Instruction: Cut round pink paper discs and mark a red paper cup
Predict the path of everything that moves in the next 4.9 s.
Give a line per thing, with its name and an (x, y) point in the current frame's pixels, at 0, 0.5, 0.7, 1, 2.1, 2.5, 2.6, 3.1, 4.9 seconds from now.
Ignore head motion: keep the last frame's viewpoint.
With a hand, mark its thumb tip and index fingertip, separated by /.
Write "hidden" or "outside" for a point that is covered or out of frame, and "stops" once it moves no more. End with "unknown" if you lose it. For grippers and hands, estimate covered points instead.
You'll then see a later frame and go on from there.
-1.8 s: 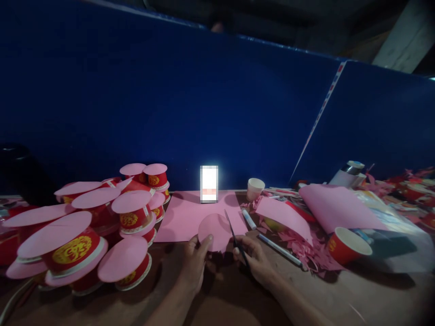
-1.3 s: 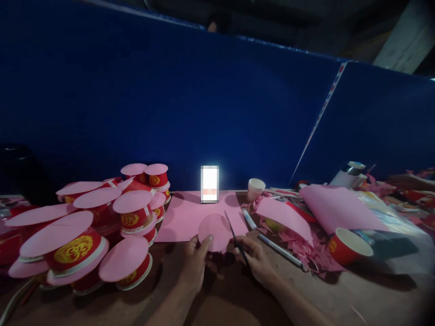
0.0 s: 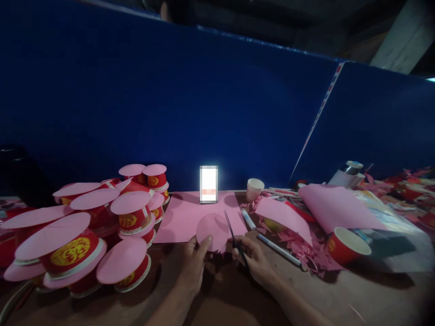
black-handled scissors: (234, 239) (233, 239) (233, 239) (234, 238) (235, 239) (234, 239) (234, 239) (233, 239) (243, 228)
right hand: (234, 249)/(229, 242) (233, 250)/(229, 242) (232, 250)/(228, 242) (234, 249)/(229, 242) (233, 248)/(229, 241) (233, 249)/(229, 242) (233, 248)/(229, 240) (232, 251)/(228, 243) (243, 237)/(244, 235)

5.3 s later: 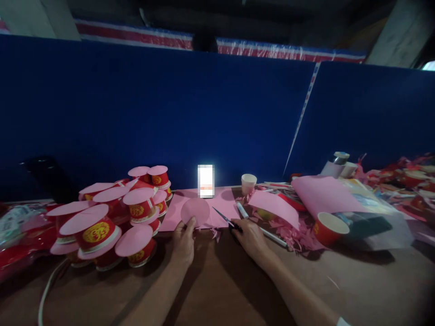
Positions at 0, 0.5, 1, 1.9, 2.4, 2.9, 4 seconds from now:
round pink paper disc: (196, 213) (183, 207) (190, 211) (186, 214) (186, 215) hidden (187, 214)
black-handled scissors: (230, 223) (227, 229) (209, 252) (195, 261) stops
pink paper trimmings: (215, 233) (215, 233) (215, 233) (209, 227) (220, 231) (219, 236) (224, 238)
left hand: (196, 218)/(194, 217) (184, 214)/(182, 215) (189, 217)/(191, 218) stops
right hand: (235, 230)/(230, 220) (235, 236)/(231, 226) (217, 270)/(213, 251) (206, 228)/(202, 222) (224, 233)/(219, 223) (220, 238)/(218, 239) (225, 239)/(226, 241)

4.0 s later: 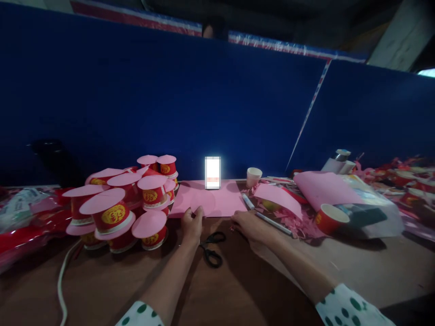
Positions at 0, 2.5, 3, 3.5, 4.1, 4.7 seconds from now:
black-handled scissors: (207, 244) (207, 244) (207, 244) (209, 243) (229, 235) (223, 211)
pink paper trimmings: (233, 225) (280, 209) hidden hidden hidden hidden
right hand: (235, 226)/(235, 228) (279, 210)/(275, 206) (255, 224)/(255, 228) (218, 249)/(216, 249) (241, 240)/(236, 237) (225, 219)/(223, 208)

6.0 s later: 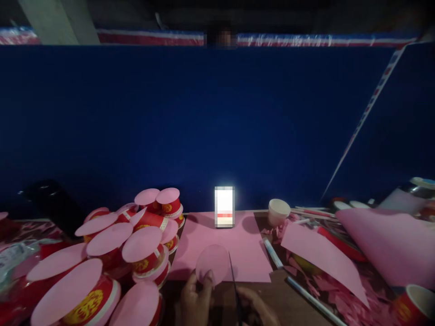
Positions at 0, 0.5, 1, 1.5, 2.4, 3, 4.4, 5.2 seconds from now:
round pink paper disc: (213, 264) (216, 265) (217, 267) (218, 264) (218, 266) (219, 266) (214, 259) (213, 249)
black-handled scissors: hidden (235, 294) (234, 295) (232, 290) (230, 293) (232, 292) (242, 283) (244, 278)
left hand: (211, 270)/(209, 271) (214, 272)/(212, 271) (214, 275)/(212, 272) (215, 273)/(214, 276) (216, 273)/(212, 276) (216, 274)/(213, 277) (217, 266)/(214, 266) (215, 263)/(212, 261)

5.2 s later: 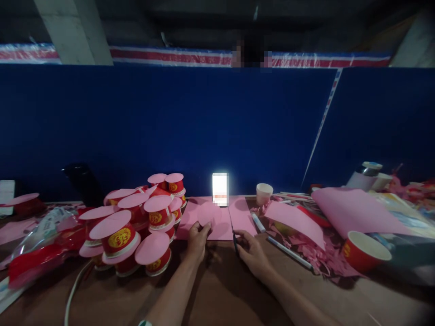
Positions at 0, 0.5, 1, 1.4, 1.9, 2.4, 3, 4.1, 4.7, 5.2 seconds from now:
right hand: (234, 244)/(232, 233) (232, 249)/(230, 235) stops

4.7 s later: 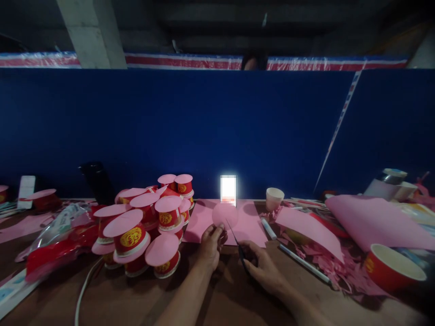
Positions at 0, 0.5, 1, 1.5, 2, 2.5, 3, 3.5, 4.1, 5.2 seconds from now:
left hand: (225, 227)/(221, 227) (227, 228)/(226, 228) (228, 229)/(225, 224) (227, 228)/(225, 227) (226, 228)/(218, 216) (225, 227)/(224, 223) stops

